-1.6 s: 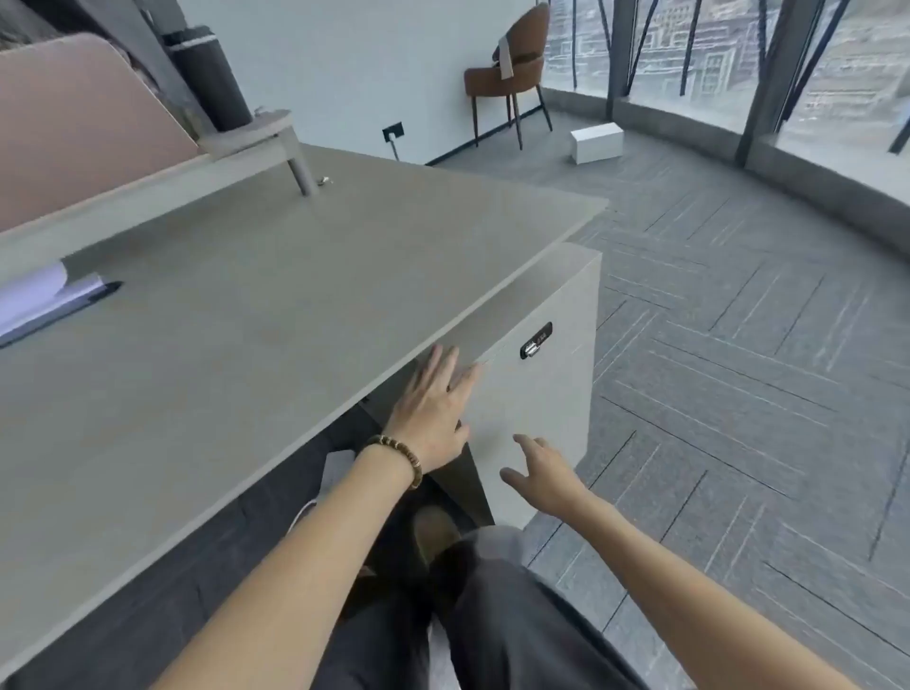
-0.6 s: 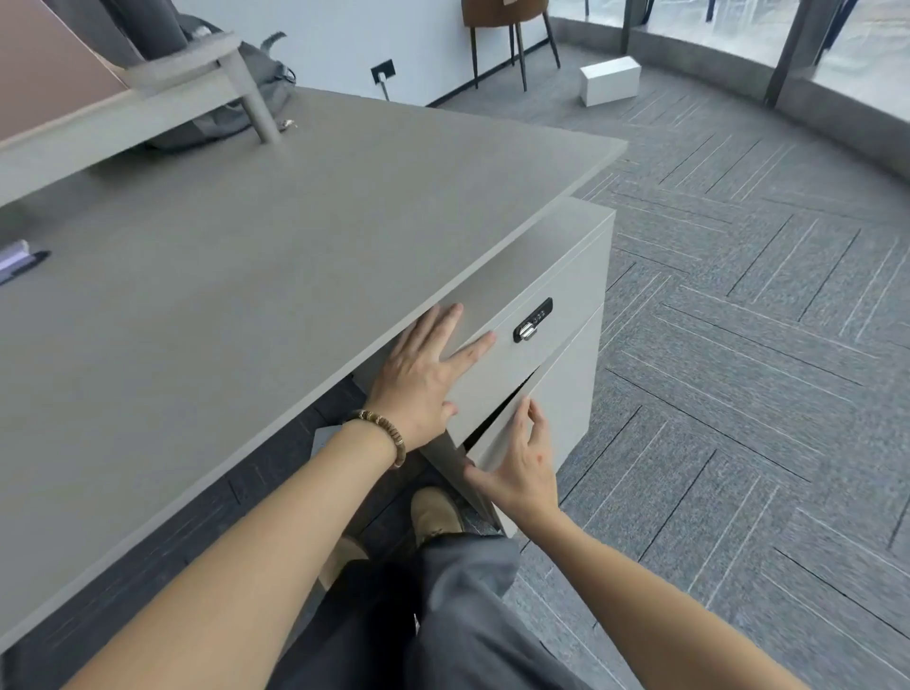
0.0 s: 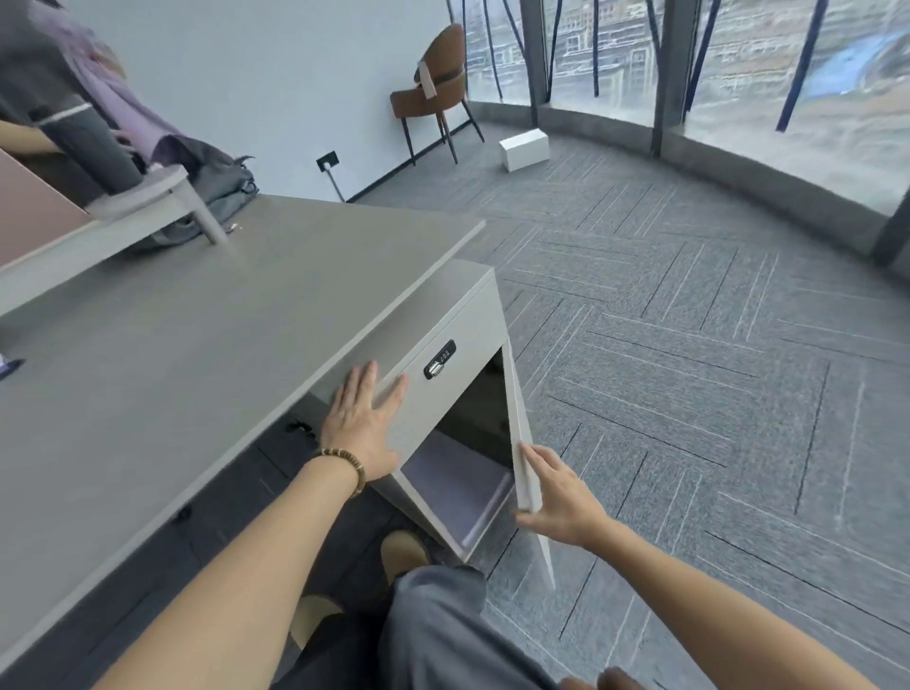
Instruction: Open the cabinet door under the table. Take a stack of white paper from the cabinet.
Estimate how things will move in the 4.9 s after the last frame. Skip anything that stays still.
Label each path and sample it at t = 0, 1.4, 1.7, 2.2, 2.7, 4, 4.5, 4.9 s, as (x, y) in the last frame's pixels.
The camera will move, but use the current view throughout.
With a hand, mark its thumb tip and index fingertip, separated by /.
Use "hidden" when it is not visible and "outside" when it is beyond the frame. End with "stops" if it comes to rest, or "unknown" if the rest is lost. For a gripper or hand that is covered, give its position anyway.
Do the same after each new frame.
light gray cabinet door: (528, 455) (588, 418) (604, 409) stops
stack of white paper: (455, 487) (455, 487) (455, 487) (455, 487) (459, 479) (480, 492) (495, 510) (495, 508)
left hand: (393, 449)/(400, 367) (435, 450)/(438, 420) (451, 472)/(444, 449) (474, 498)/(454, 487) (479, 515)/(443, 506) (500, 546)/(476, 544) (497, 537)/(484, 568) (498, 535)/(495, 545)
right hand: (514, 515)/(521, 440) (593, 421)/(619, 377) (536, 445)/(551, 422) (498, 467)/(511, 456) (498, 480)/(506, 466) (536, 497)/(537, 495) (530, 508)/(536, 508) (516, 504)/(526, 508)

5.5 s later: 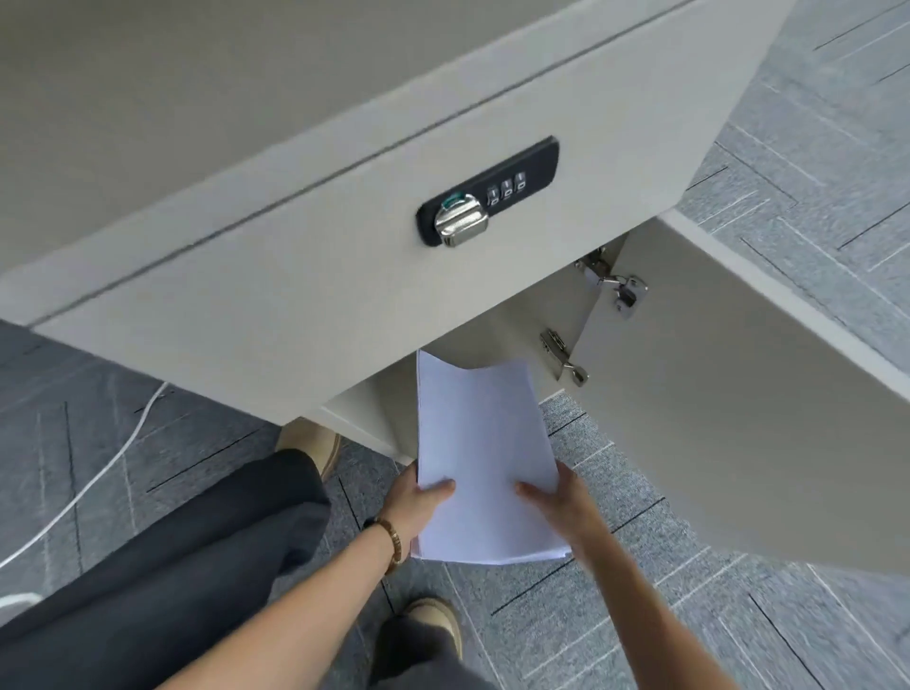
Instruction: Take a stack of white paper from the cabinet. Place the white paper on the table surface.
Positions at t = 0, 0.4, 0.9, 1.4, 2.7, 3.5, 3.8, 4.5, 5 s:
stack of white paper: (483, 462) (515, 475) outside hidden hidden hidden hidden hidden outside
left hand: (453, 489)/(452, 471) (460, 500)/(455, 472) outside unknown
right hand: (516, 493)/(529, 467) (574, 529)/(596, 473) outside unknown

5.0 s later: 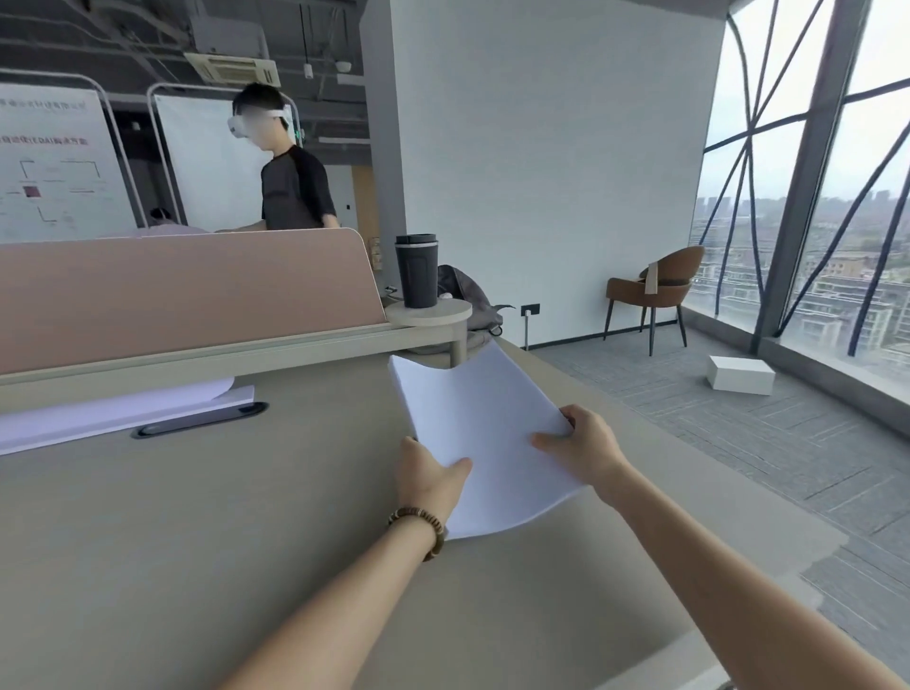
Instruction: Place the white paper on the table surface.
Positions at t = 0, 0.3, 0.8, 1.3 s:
stack of white paper: (486, 438) (498, 426) (518, 417) (512, 416)
left hand: (468, 460)/(433, 453) (484, 437)/(452, 430) (495, 432)/(468, 424) (494, 425)/(447, 420)
right hand: (534, 437)/(547, 426) (540, 426)/(554, 422) (554, 417)/(579, 422) (551, 409)/(568, 418)

